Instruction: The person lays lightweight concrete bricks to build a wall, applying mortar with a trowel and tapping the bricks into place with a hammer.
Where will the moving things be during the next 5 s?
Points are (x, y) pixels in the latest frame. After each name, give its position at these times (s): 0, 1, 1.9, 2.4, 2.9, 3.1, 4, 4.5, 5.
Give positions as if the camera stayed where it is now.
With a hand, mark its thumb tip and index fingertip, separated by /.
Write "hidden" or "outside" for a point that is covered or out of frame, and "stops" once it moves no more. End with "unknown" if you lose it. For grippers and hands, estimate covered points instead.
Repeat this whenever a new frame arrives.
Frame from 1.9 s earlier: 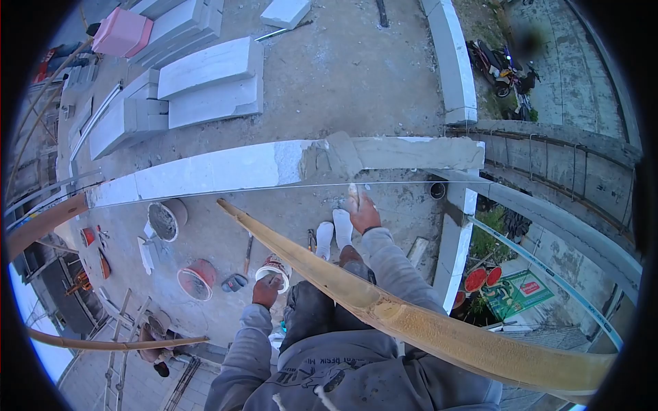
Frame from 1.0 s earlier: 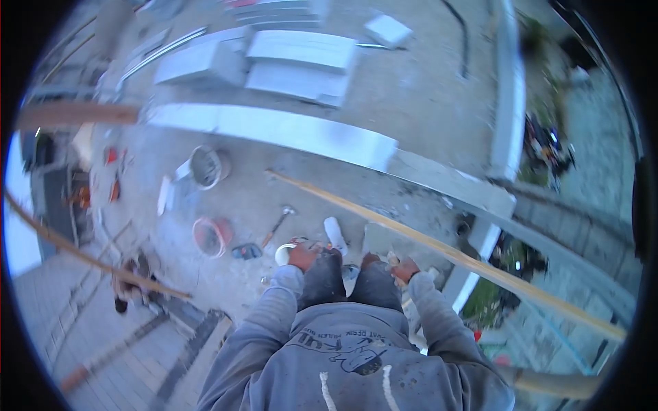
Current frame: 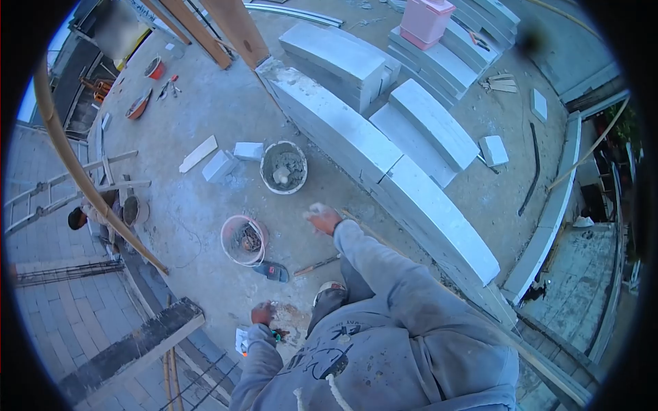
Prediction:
left hand: (268, 299)/(272, 304) (244, 154)/(246, 158) (216, 159)/(217, 164) (194, 184)/(197, 190) (217, 140)/(219, 148) (231, 119)/(232, 125) (194, 148)/(196, 155) (266, 64)/(271, 68) (294, 40)/(281, 46)
right hand: (307, 216)/(313, 212) (314, 117)/(316, 128) (280, 158)/(277, 170) (257, 129)/(260, 137) (293, 99)/(292, 107) (302, 86)/(302, 93) (239, 123)/(245, 131) (322, 64)/(323, 72) (368, 64)/(377, 71)

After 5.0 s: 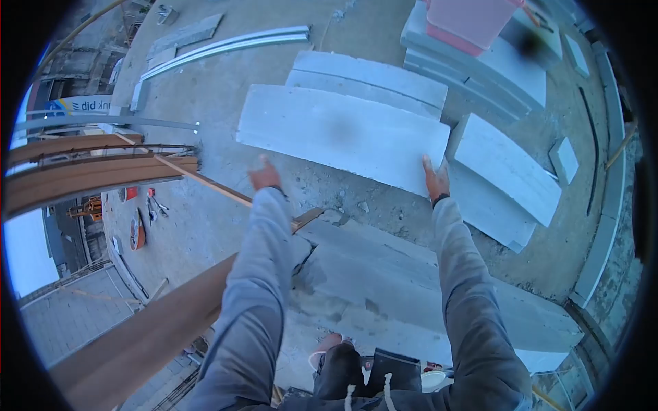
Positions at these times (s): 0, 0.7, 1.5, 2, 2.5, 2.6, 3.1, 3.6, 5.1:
white lightweight concrete brick: (342, 134) (347, 140) (364, 138) (355, 144) (354, 140) (354, 141) (359, 156) (491, 240) hidden
left hand: (263, 153)/(248, 167) (242, 130)/(239, 137) (301, 127)/(291, 82) (289, 142)/(312, 85) (278, 130)/(293, 82) (277, 129)/(291, 83) (268, 166)/(278, 115) (328, 278)/(349, 199) unknown
right hand: (427, 158)/(439, 154) (431, 158)/(436, 153) (467, 154)/(468, 161) (390, 169)/(407, 122) (392, 175)/(405, 124) (392, 173)/(406, 123) (417, 204)/(421, 149) (535, 343)/(580, 310) unknown

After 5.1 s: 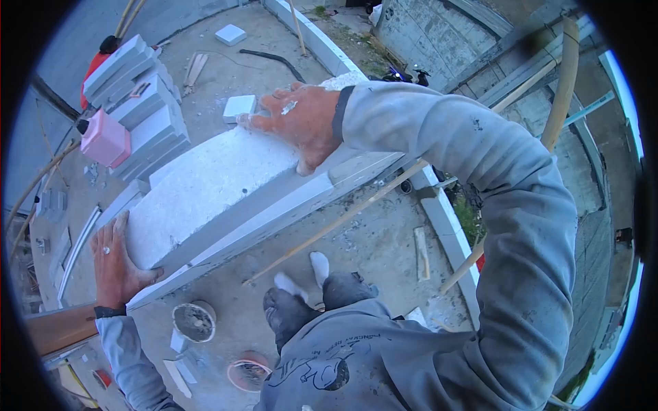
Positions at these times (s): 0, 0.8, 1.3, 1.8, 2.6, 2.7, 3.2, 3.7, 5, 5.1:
white lightweight concrete brick: (221, 185) (318, 109) (361, 106) (379, 116) (383, 138) (385, 137) (384, 137) (374, 141) (390, 142) (390, 144)
left hand: (150, 275)/(121, 216) (263, 161)/(254, 114) (339, 130)/(328, 99) (365, 134)/(353, 110) (362, 162)/(354, 136) (363, 159)/(355, 134) (365, 160)/(355, 133) (347, 157)/(335, 141) (332, 157)/(323, 160) (332, 156)/(325, 159)
right hand: (305, 159)/(245, 119) (371, 103)/(339, 80) (414, 102)/(388, 79) (427, 108)/(403, 89) (424, 128)/(404, 116) (425, 128)/(404, 116) (419, 124)/(402, 117) (418, 125)/(403, 119) (446, 172)/(447, 168) (451, 131)/(449, 133)

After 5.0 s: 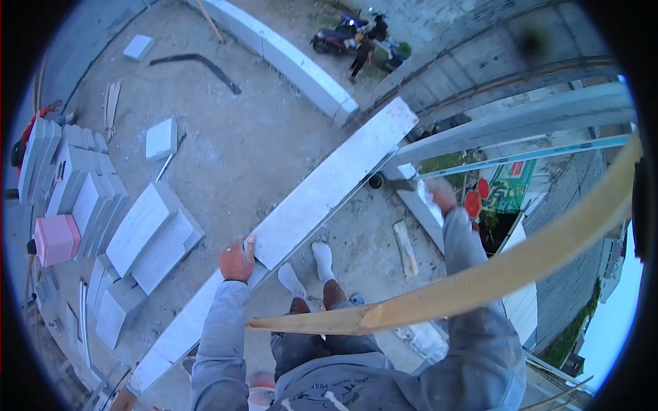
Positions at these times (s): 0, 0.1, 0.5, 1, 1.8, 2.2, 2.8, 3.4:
right hand: (426, 192)/(426, 184) (430, 130)/(426, 127) (411, 117)/(408, 119) (413, 116)/(414, 119) (414, 120)/(414, 123) (414, 120)/(414, 121) (414, 116)/(408, 119) (413, 117)/(406, 118)

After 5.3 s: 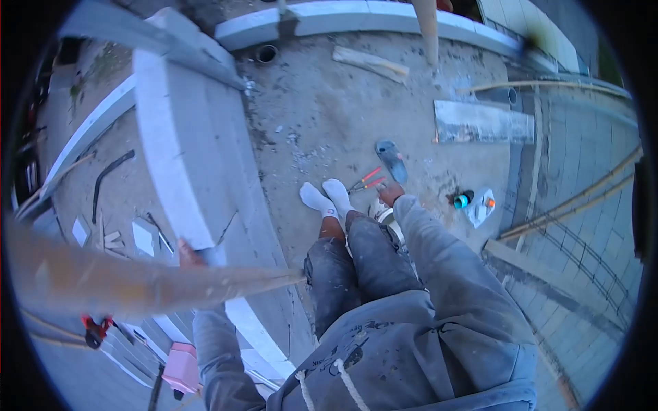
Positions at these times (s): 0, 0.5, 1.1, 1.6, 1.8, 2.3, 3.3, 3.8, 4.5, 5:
claw hammer with wooden handle: hidden hidden (369, 241) (382, 239) (389, 238) (410, 235) (180, 91) (179, 73) (201, 143) (195, 157)
left hand: (183, 246)/(185, 241) (174, 247)/(170, 248) (148, 265)/(137, 258) (165, 252)/(159, 244) (178, 243)/(183, 235) (186, 240)/(182, 235) (181, 243)/(184, 244) stops
right hand: (377, 189)/(381, 191) (363, 216)/(364, 216) (373, 258)/(376, 254) (357, 254)/(357, 252) (374, 269)/(377, 263) (413, 249)/(414, 244) (181, 127)/(196, 116) (171, 143)/(186, 149) (213, 178)/(238, 181) (201, 196)/(230, 193)

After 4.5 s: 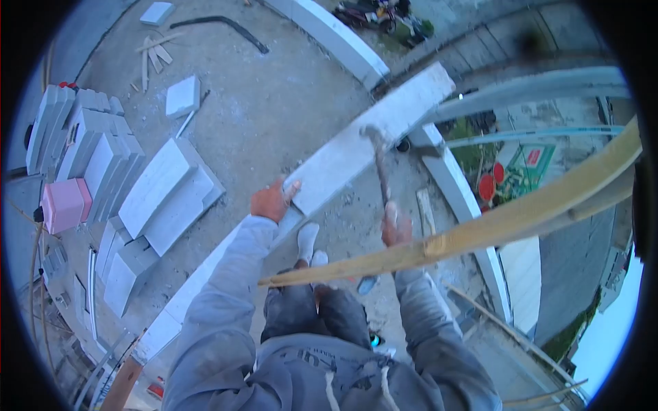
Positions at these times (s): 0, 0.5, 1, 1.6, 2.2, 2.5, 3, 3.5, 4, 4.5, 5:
claw hammer with wooden handle: (381, 167) (377, 171) (375, 189) (468, 107) (476, 115) (435, 115) (432, 118) (426, 128) (423, 129) (453, 158) (419, 151)
left hand: (298, 185)/(281, 179) (298, 186)/(280, 180) (300, 189)/(283, 182) (367, 140)/(350, 117) (367, 144)/(350, 118) (368, 145)/(350, 120) (368, 144)/(349, 119) (369, 144)/(350, 120) (370, 144)/(350, 120) (363, 141)/(348, 122) (360, 139)/(346, 121)
right hand: (392, 205)/(385, 218) (386, 207)/(383, 220) (387, 224)/(384, 236) (448, 129)/(434, 138) (448, 130)/(435, 134) (431, 133)/(414, 148) (427, 138)/(412, 151) (423, 155)/(413, 165) (424, 154)/(414, 164) (430, 175)/(414, 185) (410, 180)/(402, 191)

